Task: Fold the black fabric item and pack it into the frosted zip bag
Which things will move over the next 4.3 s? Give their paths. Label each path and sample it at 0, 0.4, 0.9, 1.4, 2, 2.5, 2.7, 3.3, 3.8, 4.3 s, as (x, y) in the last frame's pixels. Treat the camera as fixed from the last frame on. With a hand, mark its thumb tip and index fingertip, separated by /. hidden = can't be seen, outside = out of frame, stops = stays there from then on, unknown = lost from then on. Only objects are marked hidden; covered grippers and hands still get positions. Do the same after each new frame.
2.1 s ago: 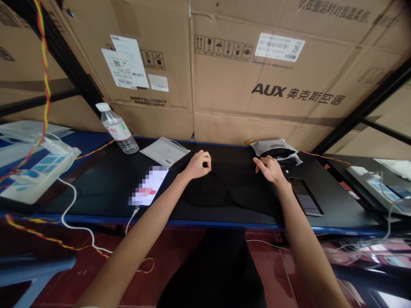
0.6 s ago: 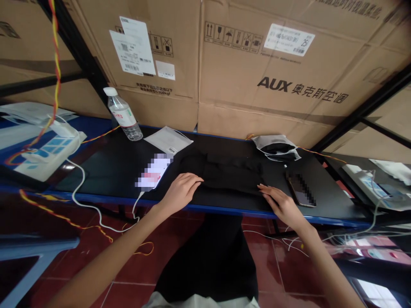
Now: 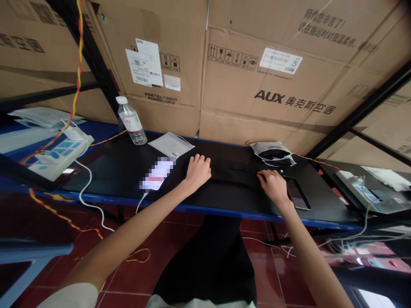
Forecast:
left hand: (206, 167)/(208, 166) (208, 167)/(215, 166) (227, 177)/(230, 171) (226, 173)/(225, 170) (222, 167)/(225, 164) (192, 177)/(192, 177) (197, 166)/(196, 168) (220, 172)/(225, 158) (220, 168)/(225, 162) (217, 163)/(213, 164)
right hand: (260, 175)/(258, 175) (258, 174)/(253, 174) (249, 171)/(241, 166) (237, 170)/(238, 161) (228, 166)/(227, 156) (217, 173)/(213, 160) (217, 173)/(212, 162) (218, 175)/(213, 169) (225, 166)/(221, 161) (219, 166)/(214, 167)

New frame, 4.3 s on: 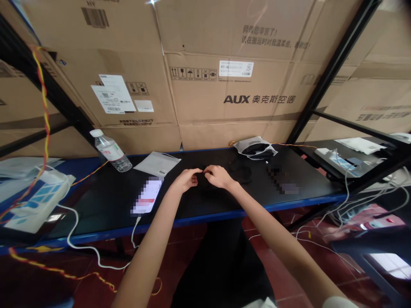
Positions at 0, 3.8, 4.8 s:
black fabric garment: (222, 176) (224, 160) (231, 156)
frosted zip bag: (157, 164) (157, 164) (193, 162)
left hand: (204, 172)/(200, 173) (189, 149)/(185, 153) (203, 161)/(204, 162)
right hand: (207, 174)/(203, 176) (228, 149)/(225, 153) (236, 147)/(231, 152)

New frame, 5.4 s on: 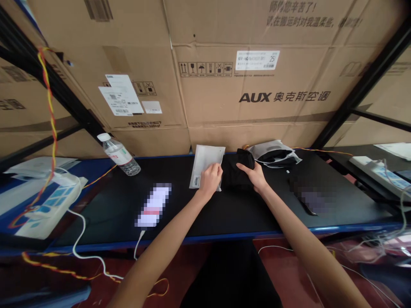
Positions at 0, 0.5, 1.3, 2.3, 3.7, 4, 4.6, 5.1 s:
black fabric garment: (237, 170) (240, 170) (241, 167) (246, 165) (245, 166) (245, 164) (242, 164) (241, 168)
frosted zip bag: (207, 166) (216, 158) (220, 154) (222, 154) (224, 151) (226, 149) (218, 153) (218, 155)
left hand: (222, 169)/(223, 170) (230, 171)/(230, 163) (223, 173)/(222, 167) (226, 170)/(228, 171) (238, 175)/(242, 173) (235, 178)/(237, 169) (227, 163)/(225, 158) (230, 167)/(228, 161)
right hand: (238, 164)/(241, 161) (236, 166)/(239, 162) (243, 160)/(246, 158) (248, 158)/(251, 156) (241, 164)/(239, 164) (244, 164)/(241, 164) (240, 163)/(241, 160) (238, 165)/(239, 162)

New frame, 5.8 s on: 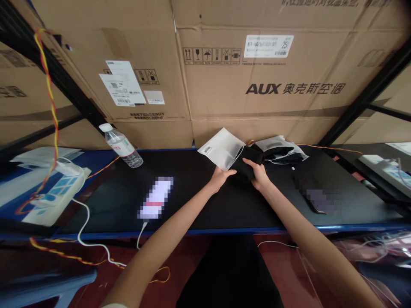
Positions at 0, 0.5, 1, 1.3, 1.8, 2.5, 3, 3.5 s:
black fabric garment: (247, 164) (246, 165) (246, 164) (245, 163) (244, 165) (241, 169) (240, 165) (234, 162)
left hand: (237, 171)/(235, 161) (232, 164)/(232, 167) unknown
right hand: (243, 159)/(246, 157) (245, 158)/(245, 156) (245, 157)/(244, 157) (243, 158)/(243, 156) (241, 160)/(240, 160) (247, 153)/(241, 155) (234, 161)/(237, 158) (236, 158)/(237, 156)

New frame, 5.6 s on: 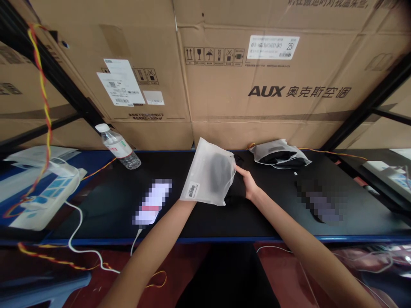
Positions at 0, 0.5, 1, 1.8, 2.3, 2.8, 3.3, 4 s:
black fabric garment: (230, 178) (228, 178) (235, 165) (243, 165) (244, 165) (242, 165) (239, 163) (239, 157)
frosted zip bag: hidden hidden (225, 151) (233, 146) (234, 148) (231, 151) (224, 151) (222, 147)
right hand: (232, 165)/(226, 169) (228, 168)/(224, 169) (241, 157)/(239, 156) (240, 162)/(244, 159) (242, 163)/(246, 161) (239, 164)/(244, 162) (235, 164)/(239, 157) (230, 169)/(236, 159)

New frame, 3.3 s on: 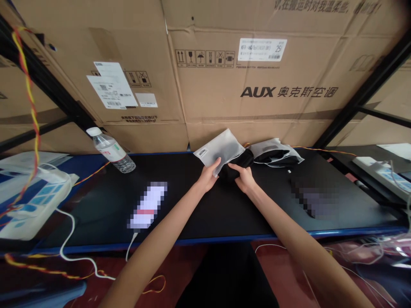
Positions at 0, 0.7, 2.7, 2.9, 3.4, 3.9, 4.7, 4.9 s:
frosted zip bag: (219, 151) (216, 148) (224, 153) (216, 155) (210, 162) (209, 160) (233, 149) (225, 149)
left hand: (222, 159)/(223, 158) (226, 163)/(221, 156) (208, 151)/(205, 154) (228, 157)/(225, 150) (225, 156)/(226, 155) (226, 156)/(229, 156) (218, 150)/(221, 155) (220, 151)/(222, 153)
right hand: (229, 164)/(234, 158) (225, 169)/(231, 159) (242, 155)/(240, 155) (235, 158)/(234, 159) (234, 159)/(229, 159) (227, 163)/(227, 167) (251, 151)/(246, 146) (233, 159)/(238, 151)

